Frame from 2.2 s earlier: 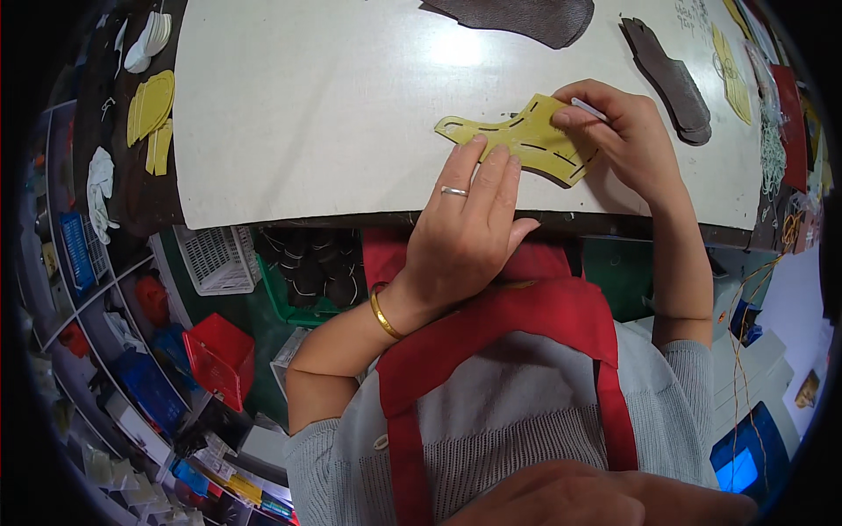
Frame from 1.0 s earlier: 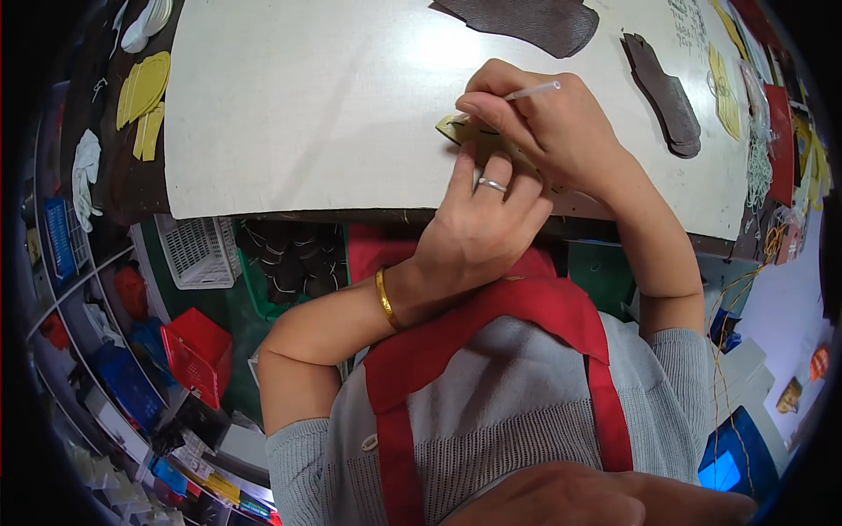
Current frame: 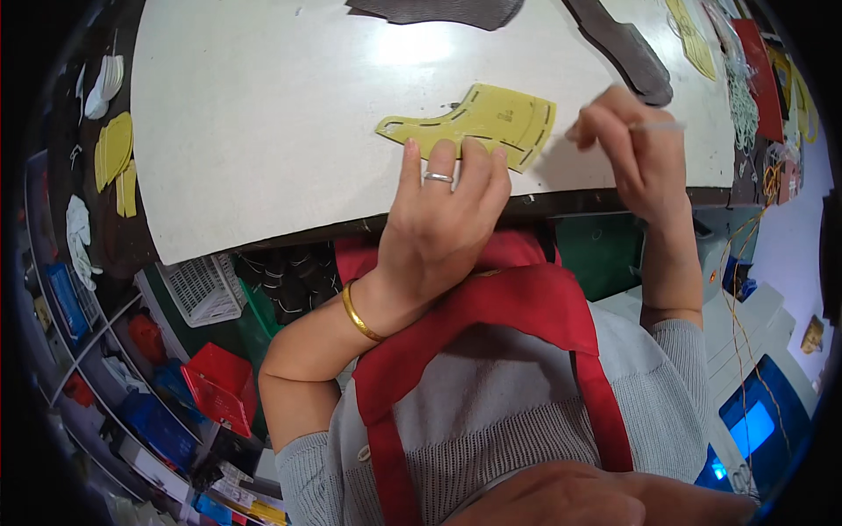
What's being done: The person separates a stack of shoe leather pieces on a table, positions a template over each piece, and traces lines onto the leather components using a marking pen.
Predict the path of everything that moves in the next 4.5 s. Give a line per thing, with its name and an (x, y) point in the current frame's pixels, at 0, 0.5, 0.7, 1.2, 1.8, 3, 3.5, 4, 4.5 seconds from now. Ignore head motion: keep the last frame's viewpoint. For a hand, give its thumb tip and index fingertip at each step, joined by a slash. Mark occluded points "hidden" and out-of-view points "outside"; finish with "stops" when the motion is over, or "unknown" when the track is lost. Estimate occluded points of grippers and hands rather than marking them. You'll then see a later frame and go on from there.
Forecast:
yellow shoe template: (482, 126) (487, 122) (484, 109) (658, 50) (478, 118) (413, 120) (486, 117) (488, 110) (482, 114)
white marking pen: (634, 128) (542, 92) (511, 84) (728, 94) (542, 102) (454, 80) (551, 55) (623, 101) (604, 99)
brown leather piece: hidden hidden hidden (479, 70) (498, 154) hidden hidden hidden hidden
left hand: (488, 194)/(493, 157) (490, 182)/(495, 151) (477, 168)/(487, 148) (467, 139)/(470, 92) (481, 210)/(465, 149) (493, 192)/(493, 152) (491, 197)/(498, 147) (486, 191)/(503, 144) (478, 193)/(498, 147)
right hand: (562, 119)/(580, 119) (555, 75)/(549, 69) (524, 97)/(534, 81) (692, 63)/(685, 56) (518, 95)/(517, 84) (404, 107)/(432, 91) (495, 66)/(514, 58) (562, 96)/(576, 102) (558, 95)/(567, 94)

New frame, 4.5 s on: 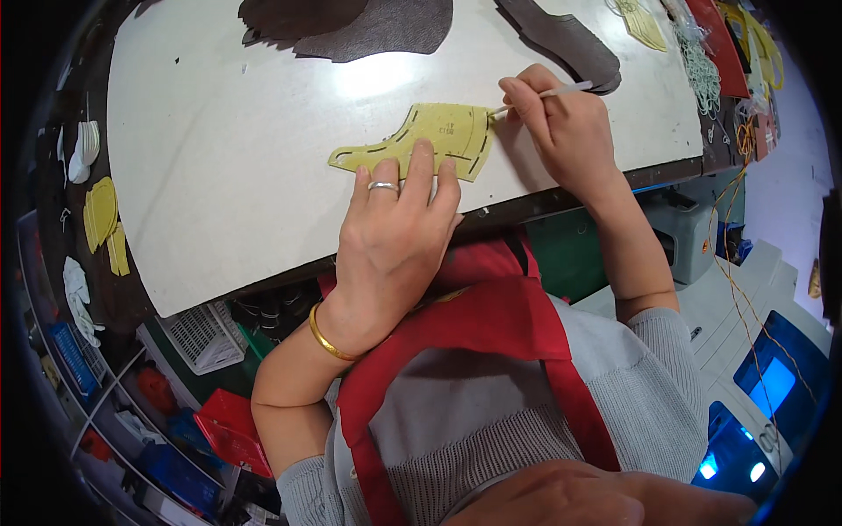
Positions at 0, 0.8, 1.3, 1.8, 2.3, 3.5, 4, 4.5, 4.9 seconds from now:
yellow shoe template: (428, 134) (501, 55) (493, 40) (439, 134) (442, 134) (372, 139) (443, 136) (428, 134) (439, 130)
white marking pen: (546, 95) (550, 56) (551, 33) (499, 85) (488, 98) (412, 102) (480, 72) (505, 141) (557, 102)
brown leather piece: hidden hidden (437, 126) (456, 171) (464, 170) hidden hidden hidden hidden
left hand: (437, 212)/(447, 164) (410, 114)/(433, 85) (407, 154)/(424, 127) (444, 221)/(421, 169) (442, 210)/(424, 163) (464, 220)/(453, 166) (460, 216)/(454, 158) (457, 216)/(452, 161) (453, 217)/(454, 160)
right hand: (498, 101)/(509, 97) (535, 54)/(531, 54) (551, 35)/(543, 27) (475, 101)/(470, 94) (472, 103)/(475, 86) (361, 122)/(385, 113) (447, 82)/(462, 68) (454, 148)/(470, 137) (511, 96)/(527, 104)

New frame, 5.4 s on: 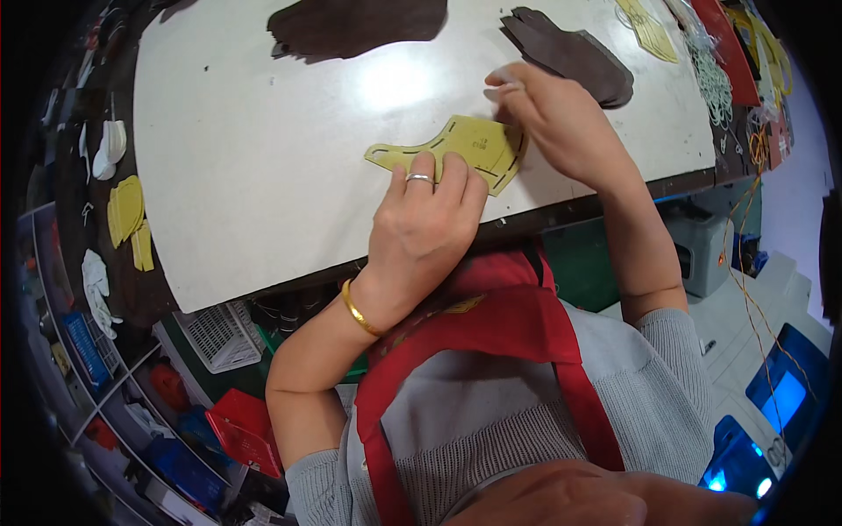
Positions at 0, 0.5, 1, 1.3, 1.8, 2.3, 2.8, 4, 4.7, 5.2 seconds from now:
yellow shoe template: (460, 146) (600, 54) (453, 140) (452, 139) (454, 137) (395, 151) (459, 135) (451, 134) (510, 80) (524, 149)
white marking pen: (504, 88) (673, 62) (500, 96) (495, 99) (530, 64) (413, 105) (516, 61) (552, 110) (561, 81) (560, 162)
brown leather piece: hidden (439, 91) (482, 170) (478, 169) hidden hidden hidden hidden (583, 54) (583, 54)
left hand: (463, 198)/(464, 176) (421, 153)/(417, 125) (466, 228)/(441, 169) (459, 215)/(442, 167) (455, 201)/(467, 158) (492, 229)/(474, 170) (490, 233)/(475, 164) (478, 227)/(469, 164) (433, 138)/(447, 108) (367, 81)/(387, 54)
right hand: (505, 94)/(508, 96) (632, 49)/(624, 46) (476, 103)/(476, 97) (484, 103)/(481, 91) (511, 80)/(514, 71) (372, 131)/(387, 127) (463, 83)/(477, 74) (515, 109)/(529, 112) (537, 71)/(537, 64) (558, 141)/(559, 132)

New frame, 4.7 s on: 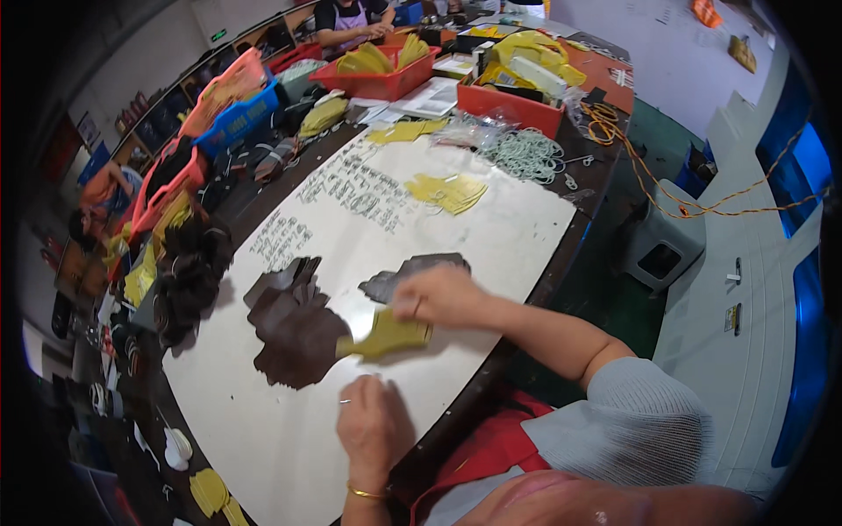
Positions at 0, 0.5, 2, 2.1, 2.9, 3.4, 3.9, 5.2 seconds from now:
yellow shoe template: (391, 334) (434, 360) (423, 366) (429, 361) (427, 359) (425, 364) (436, 353) (402, 398)
white marking pen: (417, 308) (462, 348) (447, 348) (453, 345) (451, 344) (448, 349) hidden (417, 361)
brown leather piece: (309, 342) (307, 343) (310, 353) (310, 353) (310, 353) (308, 343) (344, 360) (413, 412)
left hand: (378, 394)/(371, 375) (327, 379)/(327, 359) (360, 456)/(350, 450) (360, 454)/(350, 447) (359, 453)/(349, 446) (328, 385)/(327, 361) (345, 392)/(347, 372) (411, 429)/(405, 414)
right hand: (397, 319)/(400, 308) (447, 339)/(448, 331) (447, 336)/(453, 331) (441, 338)/(448, 333) (441, 339)/(448, 333) (439, 340)/(448, 335) (459, 327)/(454, 325) (408, 372)/(402, 360)

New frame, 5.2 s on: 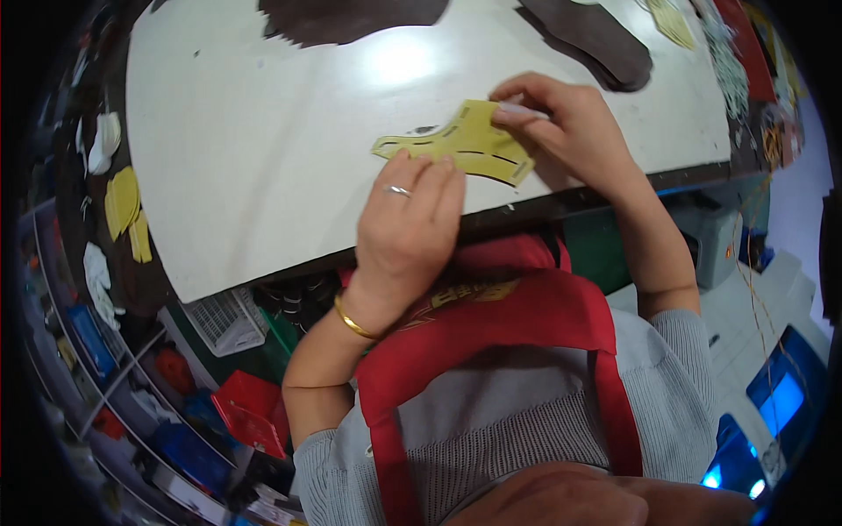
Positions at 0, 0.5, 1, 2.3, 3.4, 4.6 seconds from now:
yellow shoe template: (467, 142) (474, 138) (406, 142) (478, 141) (581, 37) (457, 124)
white marking pen: (522, 112) (542, 105) (445, 90) (609, 116) (632, 26) (517, 72)
brown leather piece: (487, 178) hidden hidden hidden (552, 54) (588, 33)
brown leather piece: hidden hidden hidden hidden outside (482, 157)
left hand: (448, 194)/(458, 168) (468, 197)/(491, 165) (500, 235)/(496, 173) (497, 236)/(494, 174) (373, 43)/(393, 6) (448, 179)/(443, 141)
right hand: (502, 116)/(499, 95) (532, 104)/(535, 85) (399, 122)/(413, 116) (563, 111)/(561, 121) (618, 21)/(614, 24) (499, 89)/(499, 72)

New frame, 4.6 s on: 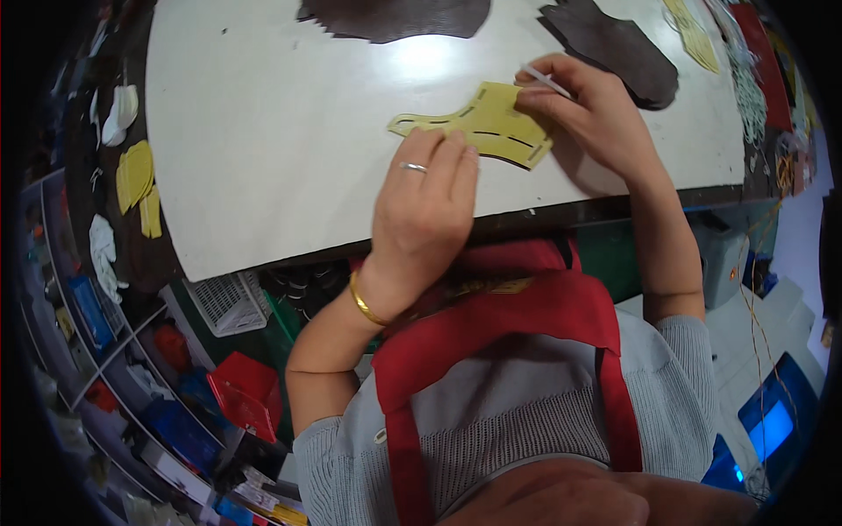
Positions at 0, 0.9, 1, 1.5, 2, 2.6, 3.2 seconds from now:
yellow shoe template: (484, 126) (419, 126) (425, 126) (472, 124) (488, 120) (467, 125) (489, 116)
white marking pen: (546, 82) (459, 78) (463, 82) (546, 96) (613, 105) (527, 80) (519, 85)
left hand: (471, 178)/(471, 141) (510, 208)/(509, 154) (510, 210)/(509, 155) (510, 214)/(509, 157) (506, 215)/(508, 152) (511, 214)/(509, 152) (488, 170)/(493, 145)
right hand: (527, 96)/(528, 80) (401, 107)/(424, 103) (413, 114)/(439, 99) (494, 108)/(506, 107) (570, 95)/(578, 106) (480, 83)/(497, 85) (532, 102)/(543, 81)

